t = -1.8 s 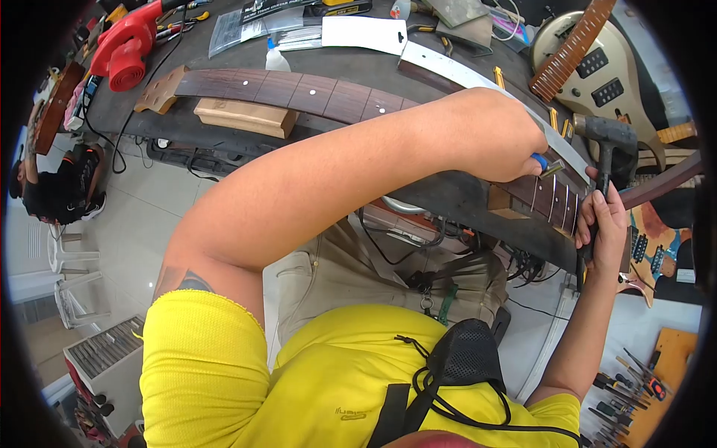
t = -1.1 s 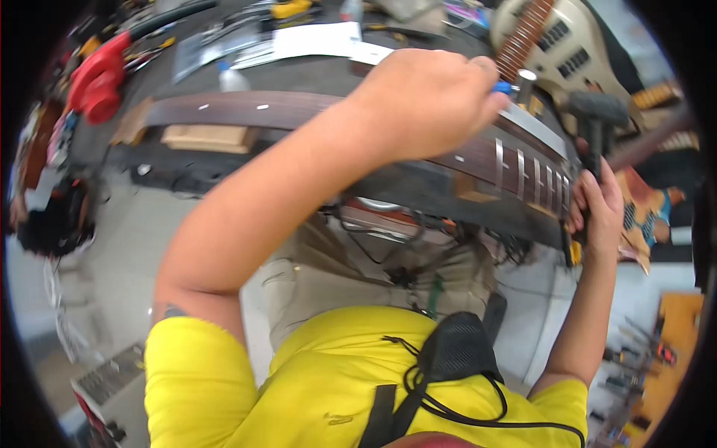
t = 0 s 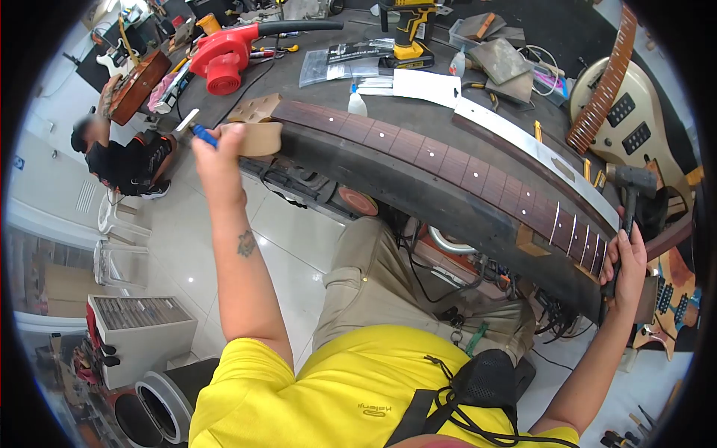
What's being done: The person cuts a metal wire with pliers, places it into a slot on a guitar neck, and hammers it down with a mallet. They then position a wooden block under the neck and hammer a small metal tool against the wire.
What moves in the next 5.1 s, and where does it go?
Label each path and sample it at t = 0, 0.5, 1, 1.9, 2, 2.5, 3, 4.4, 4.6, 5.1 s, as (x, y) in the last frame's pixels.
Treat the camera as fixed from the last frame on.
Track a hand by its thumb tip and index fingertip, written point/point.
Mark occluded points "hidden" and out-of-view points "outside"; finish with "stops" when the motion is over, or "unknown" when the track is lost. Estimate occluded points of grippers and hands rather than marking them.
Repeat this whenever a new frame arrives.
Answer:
black mallet: (631, 198) (636, 196) (644, 226) (620, 211) (626, 206) (661, 192) (614, 200) (647, 199) (612, 213) (629, 241)
blue-handled metal fret setter: (202, 133) (265, 43) (400, 54) (557, 200) (557, 199) (558, 198) (558, 197) (556, 203) (555, 203) (554, 225)
light wooden neck rest block: (255, 139) (286, 83) (277, 76) stops
left hand: (235, 121)/(214, 126) (294, 61)/(256, 54) (394, 61)/(398, 56) (542, 198)/(547, 185) (542, 197)/(547, 184) (540, 194)/(548, 182) (538, 193)/(546, 183) (538, 198)/(548, 188) (538, 200)/(549, 189) (534, 211)/(549, 209)
right hand: (623, 226)/(619, 206) (627, 227)/(625, 207) (632, 258)/(632, 233) (621, 259)/(636, 212) (622, 254)/(638, 206) (636, 244)/(655, 195) (615, 245)/(627, 198) (636, 249)/(659, 201) (613, 262)/(632, 215) (614, 285)/(641, 240)

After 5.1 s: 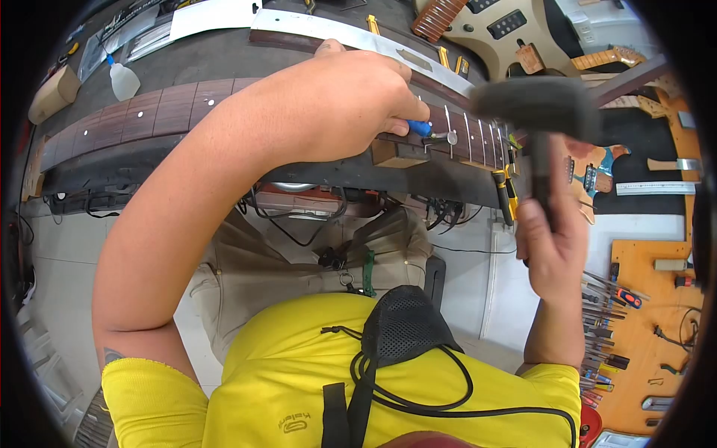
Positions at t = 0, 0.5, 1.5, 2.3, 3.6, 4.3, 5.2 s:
black mallet: (538, 132) (539, 156) (522, 153) (540, 156) (512, 157) (505, 154) (502, 145)
blue-handled metal fret setter: (423, 129) (423, 127) (252, 105) (102, 172) (250, 110) hidden (254, 64)
guitar neck with rosewood fretboard: (211, 102) (211, 102) (300, 100) (255, 133) (250, 129) (170, 114) (170, 114)
left hand: (389, 118)/(412, 110) (390, 118)/(414, 110) (265, 134)/(276, 67) (180, 221)/(162, 94) (231, 166)/(231, 111) (251, 88)/(256, 71) (75, 203)/(75, 204)
right hand: (535, 190)/(558, 132) (536, 217)/(567, 157) (526, 181)/(530, 170) (459, 129)/(466, 105) (491, 179)/(495, 153) (505, 178)/(497, 152) (517, 169)/(506, 152)

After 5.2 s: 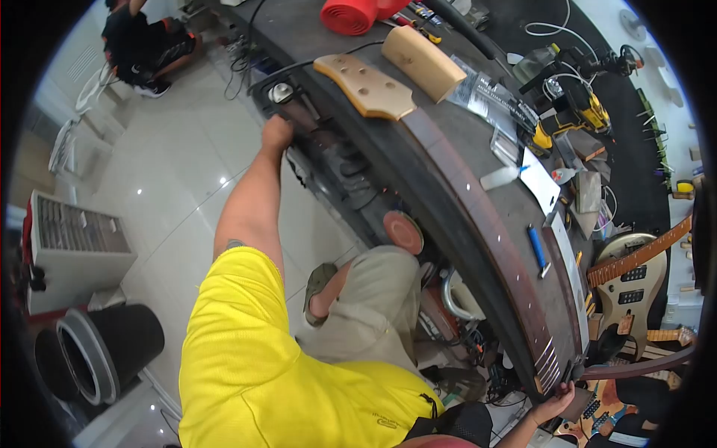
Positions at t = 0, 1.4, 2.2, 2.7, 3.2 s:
dark wooden plank: (319, 132) (319, 132) (299, 120) (294, 116) (293, 124)
left hand: (286, 122)/(282, 120) (308, 106)/(287, 99) (325, 110)/(331, 114) (325, 103)/(333, 103) (331, 105)/(337, 105)
right hand: (571, 392)/(572, 378) (572, 385)/(571, 376) (484, 400)/(480, 401) (476, 396)/(475, 396) (469, 397)/(471, 396)

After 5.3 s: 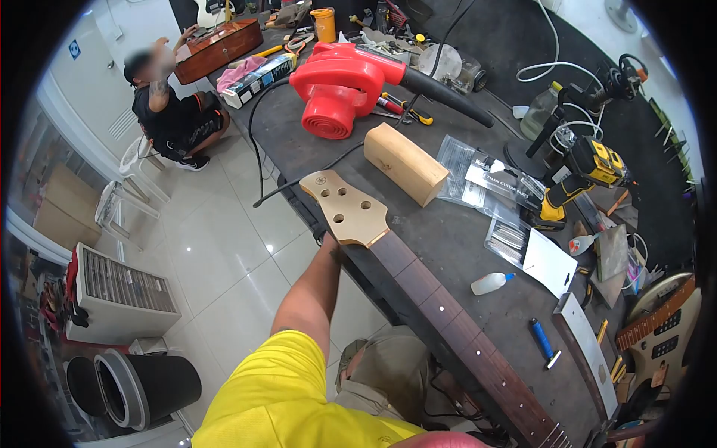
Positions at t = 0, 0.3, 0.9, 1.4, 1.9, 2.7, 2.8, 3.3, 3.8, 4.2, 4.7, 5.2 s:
guitar neck with rosewood fretboard: (465, 333) (465, 333) (465, 333) (465, 333) (465, 333) (465, 333) (465, 333) (465, 333) (512, 363) (555, 387) (539, 399) (522, 373)
dark wooden plank: (317, 227) (318, 223) (321, 229) (305, 235) (264, 258) (250, 354) (245, 359) (203, 368) (319, 438) outside outside (471, 434)
black strap: hidden (318, 229) (325, 228) (297, 240) (242, 257) (291, 336) (340, 333) stops
left hand: (348, 212)/(353, 211) (341, 223)/(340, 223) (342, 226)/(344, 225) (310, 232)/(312, 231) (243, 233)/(243, 241) (238, 328)/(236, 326) (227, 335)/(226, 334) (177, 362)/(175, 351) (209, 405)/(217, 391) outside/(361, 429) (432, 420)/(442, 402) (458, 376)/(463, 361)
right hand: outside/(498, 447) (491, 447)/(498, 445) outside outside outside outside outside outside/(572, 443) outside/(579, 436) outside/(618, 445) outside/(606, 445) outside/(589, 431)

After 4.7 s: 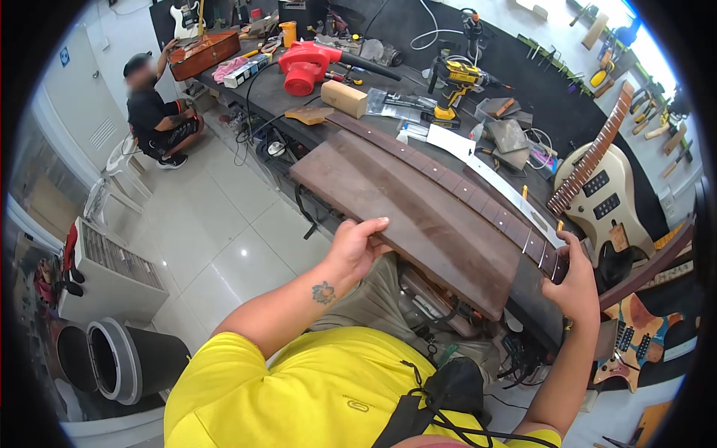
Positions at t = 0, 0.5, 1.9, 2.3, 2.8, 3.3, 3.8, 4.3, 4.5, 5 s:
black mallet: (582, 300) (582, 300) (582, 300) (582, 300) (582, 300) (582, 300) (580, 305) (582, 307) (579, 310) (573, 326)
guitar neck with rosewood fretboard: (454, 183) (438, 185) (450, 200) (447, 192) (453, 189) (493, 213) (478, 211) (473, 211) (467, 209) (435, 188)
dark wooden plank: (409, 218) (408, 209) (420, 213) (422, 210) (423, 208) (429, 209) stops
left hand: (383, 215)/(389, 210) (394, 189)/(398, 189) (417, 204)/(420, 210) (421, 206)/(424, 211) (425, 201)/(424, 215) (492, 221)/(480, 217) (497, 246)/(506, 226) (495, 244)/(505, 225) (495, 245)/(504, 225) (465, 170)/(460, 164)
right hand: (547, 278)/(560, 233) (528, 285)/(542, 242) (526, 282)/(544, 242) (527, 279)/(544, 238) (527, 275)/(545, 234) (572, 336)/(584, 325) (571, 331)/(582, 324) (574, 326)/(584, 323) (581, 326)/(583, 331) (594, 325)/(583, 332)

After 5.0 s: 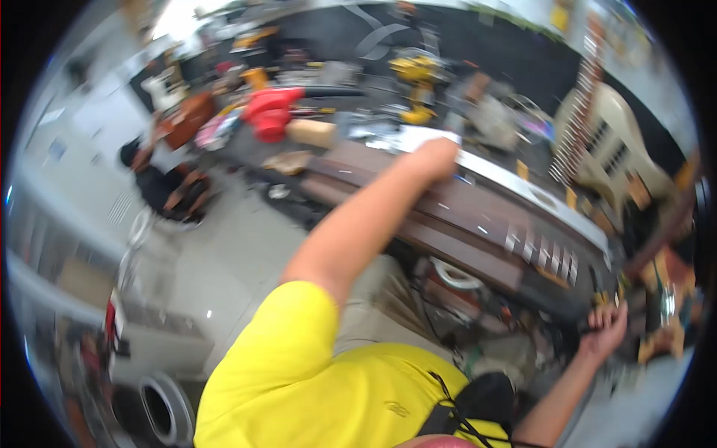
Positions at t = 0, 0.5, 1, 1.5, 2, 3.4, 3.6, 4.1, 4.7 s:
black mallet: (605, 305) (604, 288) (611, 295) (606, 291) (606, 288) (608, 292) (605, 288) (607, 287) (611, 282)
blue-handled metal fret setter: (455, 176) (460, 177) (459, 170) (496, 184) (501, 181) stops
left hand: (449, 169)/(443, 164) (445, 168)/(448, 165) (439, 163)/(443, 160) (484, 185)/(485, 173) (491, 187)/(490, 178) (496, 192)/(492, 188) stops
right hand: (625, 302)/(614, 313) (616, 295)/(606, 303) (616, 299)/(605, 308) (617, 295)/(605, 300) (619, 295)/(604, 301) (612, 289)/(604, 302) (611, 288)/(603, 304) (605, 285)/(603, 292) (597, 280)/(601, 270)

